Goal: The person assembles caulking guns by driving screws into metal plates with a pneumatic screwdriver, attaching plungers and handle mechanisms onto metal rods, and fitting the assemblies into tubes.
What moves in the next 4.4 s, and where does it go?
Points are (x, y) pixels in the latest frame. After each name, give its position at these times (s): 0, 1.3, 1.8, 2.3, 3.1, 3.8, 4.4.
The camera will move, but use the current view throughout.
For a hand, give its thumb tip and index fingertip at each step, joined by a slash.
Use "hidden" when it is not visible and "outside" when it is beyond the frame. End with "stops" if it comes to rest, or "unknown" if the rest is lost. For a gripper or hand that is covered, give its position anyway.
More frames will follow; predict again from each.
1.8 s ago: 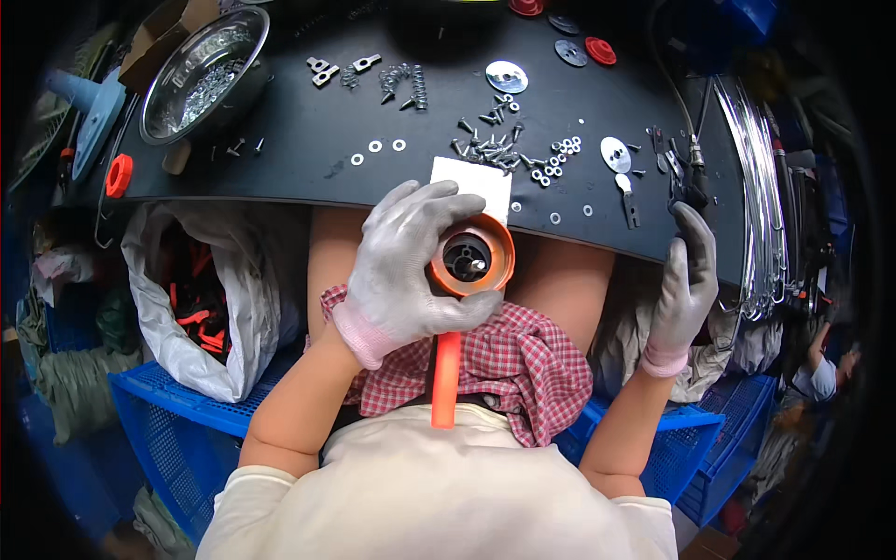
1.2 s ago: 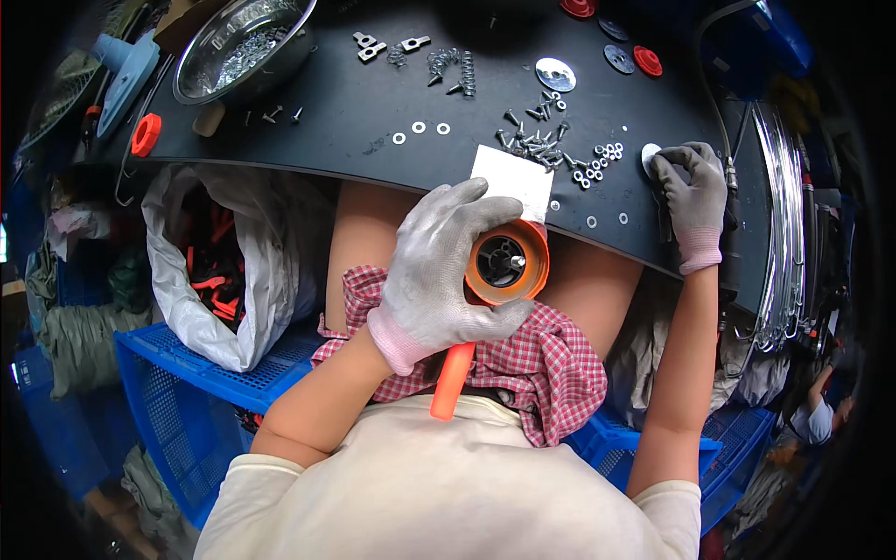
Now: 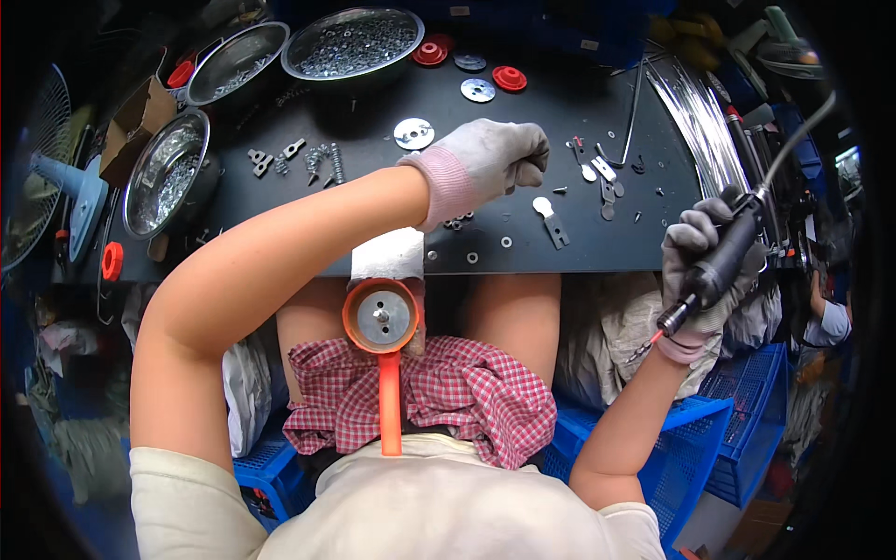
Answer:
orange round cup: (381, 315) (381, 315) (381, 315) (403, 316) (270, 211) (261, 220) (261, 220)
silver disc with holes: (382, 316) (382, 316) (382, 316) (396, 313) (268, 213) (264, 220) (264, 220)
black pneumatic screwdriver: (720, 262) (524, 411) (573, 377) (601, 287) (689, 339) (673, 350) (662, 352)
metal coil spring: (336, 162) (336, 162) (336, 162) (336, 162) (336, 162) (371, 284) (388, 314)
small screw: (560, 190) (427, 338) (482, 348) (508, 299) (535, 319) (525, 332) (524, 329)
left hand: (530, 182)/(526, 167) (373, 364)/(377, 329) (412, 390)/(381, 355) (435, 401)/(410, 340) (302, 216)/(266, 166) (378, 303)/(361, 259) (310, 244)/(236, 183)
right hand: (758, 256)/(723, 185) (695, 430)/(716, 346) (734, 381)/(726, 336) (718, 276)/(700, 275) (738, 335)/(733, 303) (744, 350)/(745, 283) (728, 342)/(729, 280)

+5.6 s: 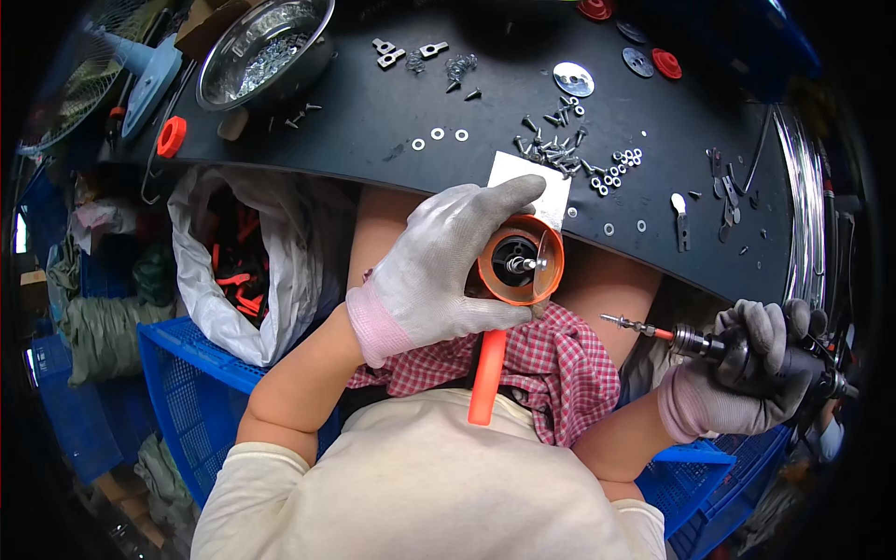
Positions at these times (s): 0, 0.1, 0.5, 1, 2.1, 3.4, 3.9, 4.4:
orange round cup: (521, 260) (521, 266) (528, 257) (521, 263) (527, 279) (527, 262) stops
silver disc with holes: (542, 262) (541, 257) (534, 261) (526, 266) (528, 276) (530, 257) stops
black pneumatic screwdriver: (767, 364) (766, 358) (764, 359) (761, 356) (749, 312) (673, 242) (699, 181) (702, 247)
small screw: (610, 319) (609, 318) (606, 320) (604, 319) (568, 294) hidden hidden hidden
left hand: (515, 310)/(532, 182) (515, 319)/(534, 196) (518, 319)/(571, 265) (492, 301)/(518, 300) (513, 326)/(529, 295) (528, 291)/(508, 254) (534, 289)/(504, 243) (523, 298)/(533, 266)
right hand: (796, 377)/(804, 321) (796, 374)/(803, 316) (800, 367)/(804, 315) (803, 363)/(805, 322) (799, 308)/(783, 270) (671, 259)/(709, 18) (578, 160)/(650, 2) (792, 373)/(759, 213)

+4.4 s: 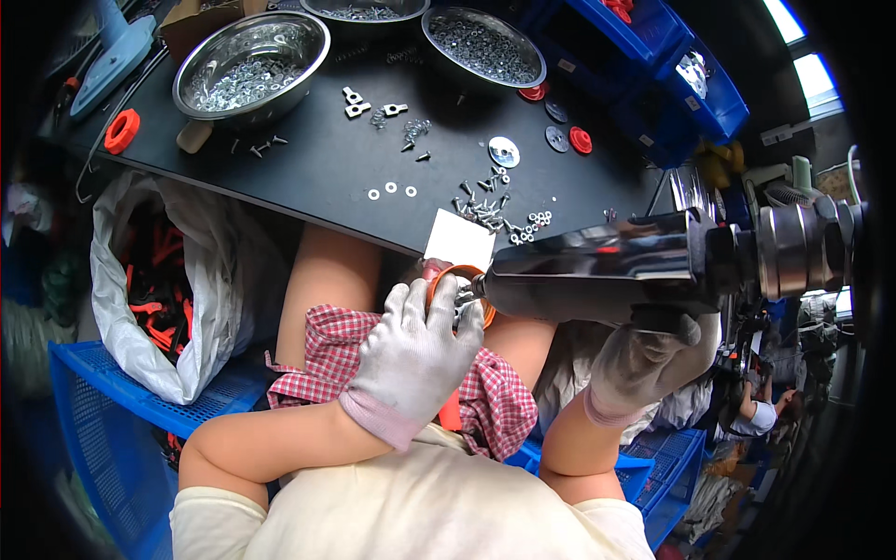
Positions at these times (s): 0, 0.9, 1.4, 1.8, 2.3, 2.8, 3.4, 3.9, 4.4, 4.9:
black pneumatic screwdriver: (616, 273) (613, 239) (609, 255) (620, 244) (615, 239) (754, 360) (705, 388) (654, 297) (603, 230) (606, 231)
left hand: (457, 330)/(467, 302) (473, 316)/(454, 278) (472, 329)/(452, 291) (472, 319)/(451, 280) (466, 320)/(444, 283) (463, 341)/(485, 303) (589, 237)/(594, 229) (468, 253)/(477, 230) (417, 286)/(430, 254) (460, 332)/(459, 247)
right hand: (683, 320)/(652, 252) (528, 256)/(599, 155) (588, 263)/(605, 132) (564, 226)/(581, 157) (554, 221)/(572, 142) (801, 373)/(802, 323) (731, 394)/(743, 349) unknown

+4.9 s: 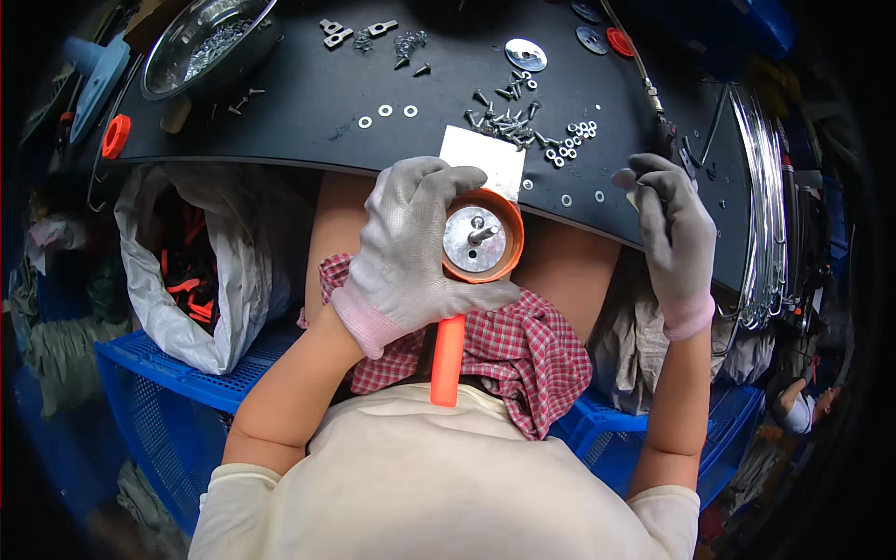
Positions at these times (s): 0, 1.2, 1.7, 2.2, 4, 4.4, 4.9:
silver disc with holes: (475, 238) (468, 243) (467, 241) (482, 255) (482, 255) (478, 238) (482, 239)
black pneumatic screwdriver: (666, 144) (666, 144) (666, 144) (658, 142) (727, 347) (673, 302) (514, 253)
flat metal plate with rounded tip: (629, 188) (516, 262) (505, 233) (621, 165) stops
small screw: hidden hidden hidden (373, 228) (514, 250) (479, 255) (465, 256)
left hand: (487, 280)/(469, 174) (507, 280)/(478, 193) (504, 287)/(472, 187) (387, 250)/(368, 210) (531, 326)/(514, 172) (516, 283)/(476, 143) (524, 270)/(482, 158)
right hand: (637, 198)/(639, 193) (565, 289)/(536, 249) (529, 254)/(541, 223) (656, 182)/(680, 166) (799, 387)/(787, 281) (793, 380)/(749, 208) (663, 163)/(617, 60)

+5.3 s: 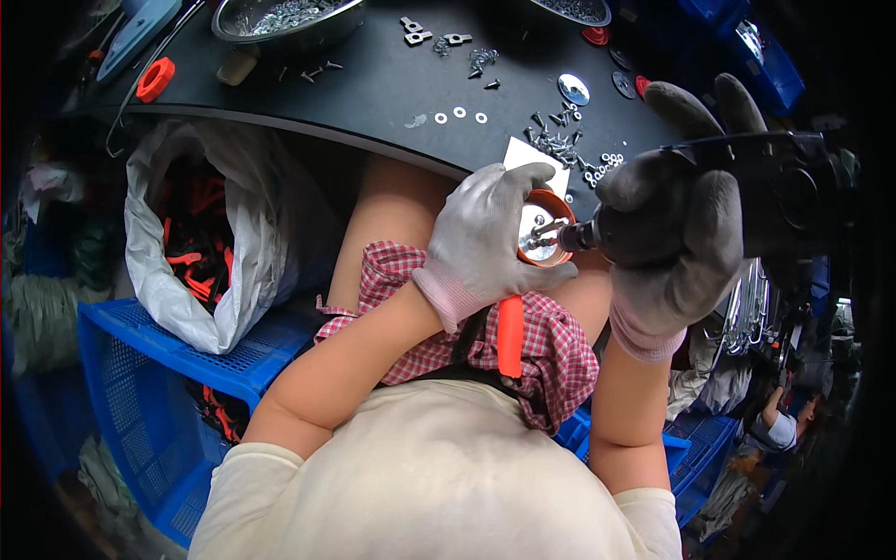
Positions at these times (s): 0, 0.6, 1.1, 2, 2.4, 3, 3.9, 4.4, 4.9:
orange round cup: (542, 230) (547, 239) (547, 239) (547, 239) (547, 239) (534, 249) (535, 237) stops
black pneumatic screwdriver: (714, 203) (720, 258) stops
caulking gun frame with orange trigger and rod: (511, 308) (511, 308) (511, 308) (511, 308) (511, 308) (481, 328) (491, 321) stops
red plastic plunger cap: (643, 85) (643, 85) (663, 113) (629, 252) (605, 223) (533, 249) (554, 240) (558, 238) (553, 233)
left hand: (562, 271)/(544, 177) (434, 134)/(420, 129) (442, 140)/(434, 129) (520, 208)/(524, 195) (534, 298)/(545, 231) (533, 275)/(560, 225) (561, 291)/(564, 173) (553, 288)/(554, 144) (554, 285)/(555, 151)
right hand: (740, 196)/(718, 94) (710, 271)/(729, 272) (663, 118)/(668, 99) (620, 275)/(635, 231) (596, 261)/(615, 206) (623, 177)/(626, 166) (578, 265)/(574, 220) (595, 265)/(596, 195) (567, 259)/(560, 198)

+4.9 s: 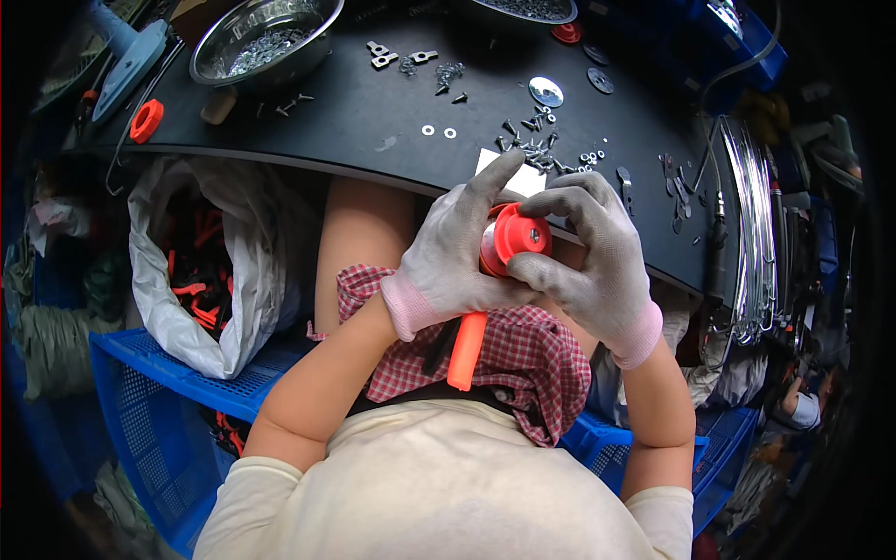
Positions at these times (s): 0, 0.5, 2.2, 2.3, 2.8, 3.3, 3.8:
orange round cup: (501, 241) (505, 241) hidden hidden (849, 265) (733, 246) (595, 145)
caulking gun frame with orange trigger and rod: (473, 325) (475, 324) hidden hidden (820, 272) (686, 287) (528, 224)
red plastic plunger cap: (522, 237) (527, 242) hidden hidden hidden hidden (775, 132)
black tube: hidden hidden (569, 496) (569, 496) (569, 496) (569, 496) (527, 458)
left hand: (533, 289)/(518, 155) (528, 292)/(502, 145) (510, 382)/(446, 391) (512, 375)/(455, 396) (467, 331)/(451, 338) (623, 299)/(615, 324) (508, 214)/(513, 254)
right hand: (539, 262)/(525, 201) (585, 216)/(566, 153) unknown

